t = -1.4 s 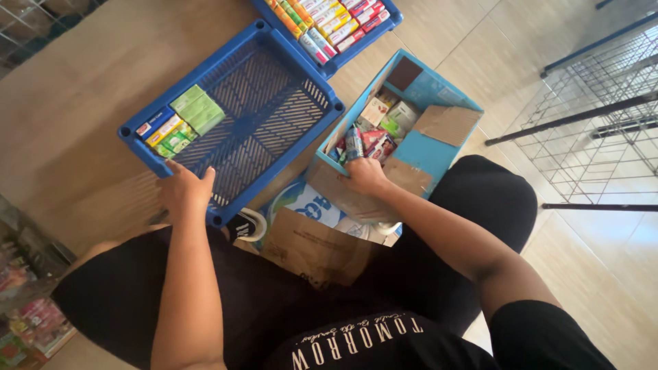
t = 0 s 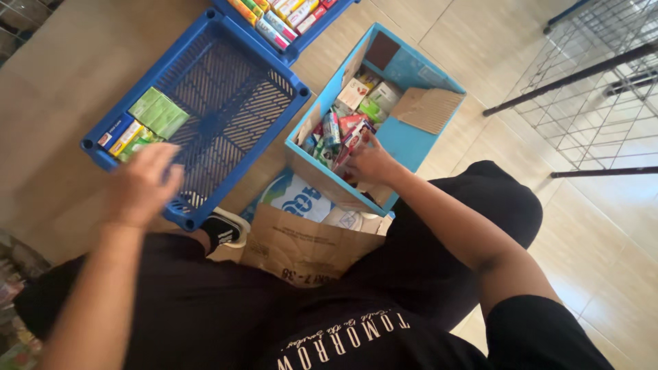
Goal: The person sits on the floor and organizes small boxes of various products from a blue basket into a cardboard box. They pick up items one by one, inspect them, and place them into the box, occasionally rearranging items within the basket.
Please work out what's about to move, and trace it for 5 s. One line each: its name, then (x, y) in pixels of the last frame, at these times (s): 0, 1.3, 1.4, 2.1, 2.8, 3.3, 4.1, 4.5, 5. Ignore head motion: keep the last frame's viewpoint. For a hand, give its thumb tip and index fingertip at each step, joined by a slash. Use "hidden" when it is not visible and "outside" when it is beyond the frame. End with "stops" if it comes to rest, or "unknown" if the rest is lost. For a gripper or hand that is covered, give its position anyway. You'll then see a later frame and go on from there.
blue cardboard box: (375, 121) (383, 122) (384, 123) (389, 126) stops
white soap box with green logo: hidden (387, 146) (387, 146) (387, 146) (391, 146) (377, 135) (304, 162) (303, 154) (294, 165)
white soap box with green logo: (386, 97) (386, 97) (386, 97) (386, 97) (386, 97) (386, 97) (393, 95) (395, 85) (309, 159)
left hand: (178, 166)/(175, 148) (300, 192)/(303, 175) (302, 191)/(305, 174) (302, 180)/(301, 163) (305, 192)/(294, 160) (326, 191)/(316, 153) (304, 165)/(293, 153) (296, 157)/(288, 147) (277, 149)/(291, 152)
right hand: (350, 170)/(349, 166) (406, 184)/(413, 182) (408, 185)/(407, 177) (389, 132)/(399, 129) (388, 154)/(397, 125) (391, 145)/(398, 113) (398, 111)/(404, 88) (392, 100)/(405, 79) (322, 179)/(319, 158)

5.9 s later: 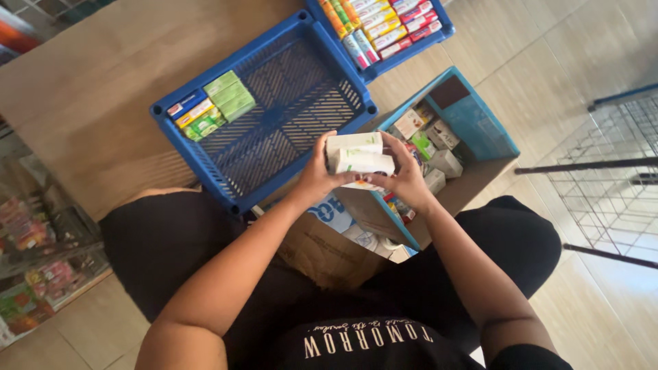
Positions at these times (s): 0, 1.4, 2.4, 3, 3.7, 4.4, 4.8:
white soap box with green logo: (354, 143) (362, 147) (294, 96) (258, 43) (259, 54) stops
white soap box with green logo: (364, 162) (362, 166) (305, 114) (266, 60) (270, 69) stops
white soap box with green logo: (446, 163) (446, 163) (446, 163) (446, 163) (446, 163) (444, 151) (399, 168)
left hand: (357, 176)/(336, 133) (360, 183)/(346, 137) (307, 129)/(281, 103) (267, 77)/(238, 39) (334, 188)/(326, 143) (346, 170)/(344, 159) (365, 186)/(357, 150)
right hand: (367, 178)/(379, 133) (375, 186)/(383, 138) (363, 191)/(363, 148) (388, 184)/(389, 150) (398, 160)/(402, 145) (456, 152)/(455, 150) (410, 174)/(403, 156)

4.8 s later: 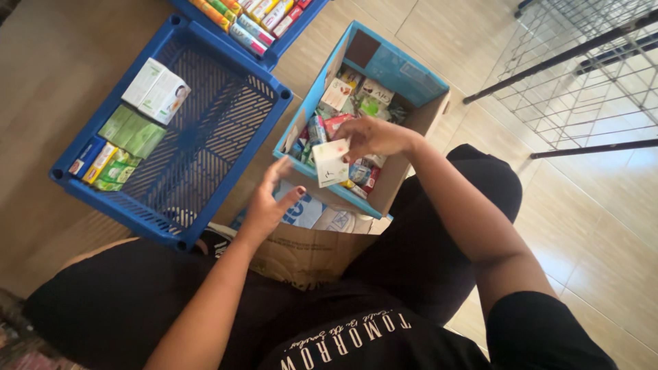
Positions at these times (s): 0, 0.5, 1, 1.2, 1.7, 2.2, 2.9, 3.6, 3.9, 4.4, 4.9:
white soap box with green logo: (331, 162) (306, 190) (301, 185) (299, 181) (289, 173) (267, 172) (268, 160) (181, 105) (176, 90) (168, 96) (168, 96)
white soap box with green logo: (376, 159) (376, 159) (369, 154) (367, 148) (328, 160) (289, 172) (293, 170) (197, 116) (191, 101) (188, 108) (188, 108)
left hand: (303, 192)/(284, 155) (305, 193)/(301, 186) (299, 186)/(298, 178) (297, 182)/(295, 174) (286, 170)/(284, 165) (265, 165)/(274, 159) (276, 168)/(272, 153) (209, 127)/(158, 98) (195, 118)/(157, 86) (220, 124)/(180, 94) (303, 207)/(281, 174)
right hand: (347, 160)/(336, 143) (354, 141)/(355, 132) (367, 137)/(367, 132) (370, 141)/(372, 129) (339, 162)/(343, 144) (302, 166)/(296, 158) (305, 168)/(292, 151) (313, 175)/(304, 143) (320, 172)/(314, 139) (330, 163)/(328, 152) (345, 144)/(352, 141)

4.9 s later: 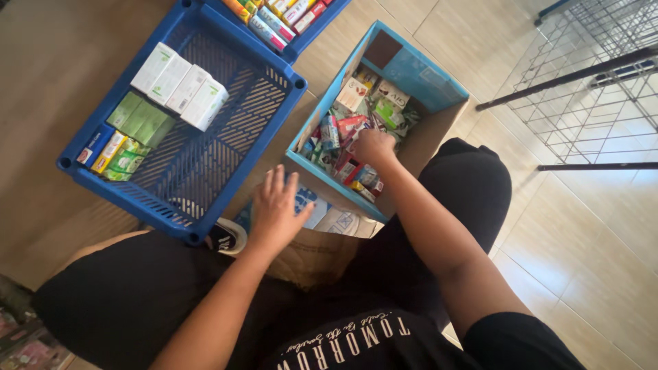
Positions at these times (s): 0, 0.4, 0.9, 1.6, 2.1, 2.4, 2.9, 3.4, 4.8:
red and white soap box with family picture: (356, 144) (356, 144) (356, 144) (308, 181) (308, 176) (311, 172) (291, 163) (288, 146) (272, 186)
yellow and white soap box: (363, 191) (363, 191) (363, 191) (363, 191) (358, 168) (312, 182) (277, 201) (288, 183) (249, 230)
left hand: (311, 205)/(292, 171) (316, 203)/(299, 171) (316, 198)/(302, 167) (310, 182)/(302, 174) (304, 177)/(299, 171) (296, 167)/(298, 166) (282, 166)/(288, 162) (282, 163)/(279, 153) (277, 200)/(259, 178)
right hand: (356, 148)/(363, 145) (359, 143)/(369, 120) (365, 151)/(369, 139) (352, 180)/(354, 175) (369, 175)/(377, 163) (347, 176)/(344, 154) (307, 198)/(308, 165) (318, 159)/(310, 146) (303, 200)/(291, 166)

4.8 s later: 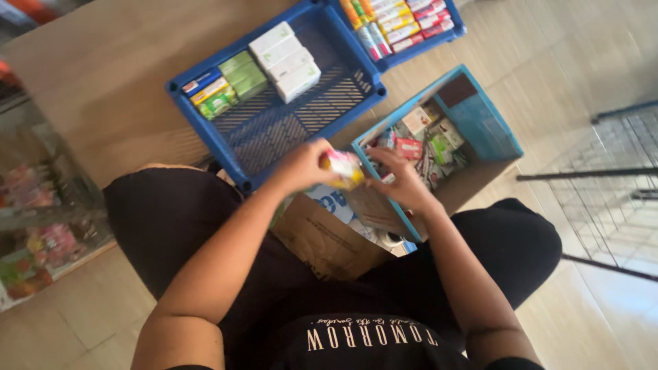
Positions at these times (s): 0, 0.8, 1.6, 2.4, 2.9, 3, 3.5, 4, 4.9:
red and white soap box with family picture: (340, 162) (221, 105) hidden (211, 110) stops
yellow and white soap box: (344, 176) (232, 112) (232, 120) stops
red soap box: hidden hidden (412, 205) (399, 207) (420, 197) (424, 190) (370, 163) (355, 166) (361, 148)
red soap box: (400, 176) (400, 176) (400, 176) (400, 176) (400, 176) (400, 176) (400, 176) (388, 177) (369, 171)
left hand: (339, 177)/(328, 154) (231, 124)/(203, 106) (259, 125)/(229, 88) (375, 209)/(385, 183) (385, 200)/(396, 173) (389, 201)/(397, 172) (374, 176)/(371, 164) (351, 165)/(351, 156) (359, 153)/(359, 143)
right hand: (366, 183)/(366, 149) (383, 163)/(383, 142) (423, 170)/(422, 161) (408, 198)/(411, 196) (424, 205)/(441, 191) (424, 196)/(440, 189) (400, 164)/(398, 152) (388, 185)/(401, 167) (396, 185)/(382, 167)

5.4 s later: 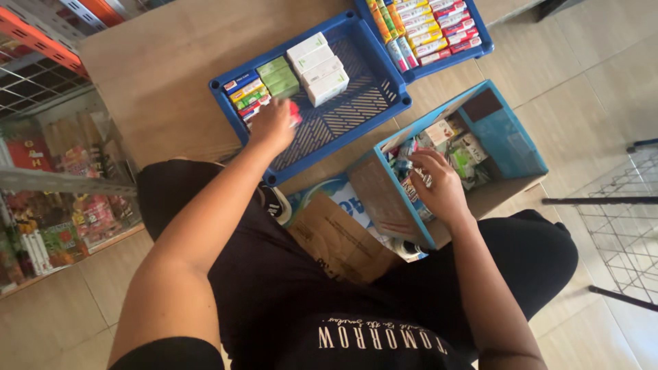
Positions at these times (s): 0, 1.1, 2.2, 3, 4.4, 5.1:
red soap box: (292, 108) (272, 116) hidden hidden (277, 120) (277, 120)
red soap box: (294, 118) (275, 128) hidden hidden (286, 130) (284, 132)
coral red soap packet: (433, 156) (433, 156) (433, 156) (433, 156) (421, 161) (459, 164)
light blue soap packet: (404, 156) (404, 156) (404, 156) (404, 156) (419, 146) (461, 140)
left hand: (289, 121)/(286, 107) (255, 131)/(248, 116) (284, 125)/(286, 114) (301, 141)/(304, 100) (277, 136)/(277, 133) (274, 131)/(270, 134)
right hand: (413, 174)/(411, 157) (413, 172)/(412, 159) (417, 180)/(417, 166) (437, 166)/(439, 146) (422, 157)/(423, 157) (458, 163)/(457, 152)

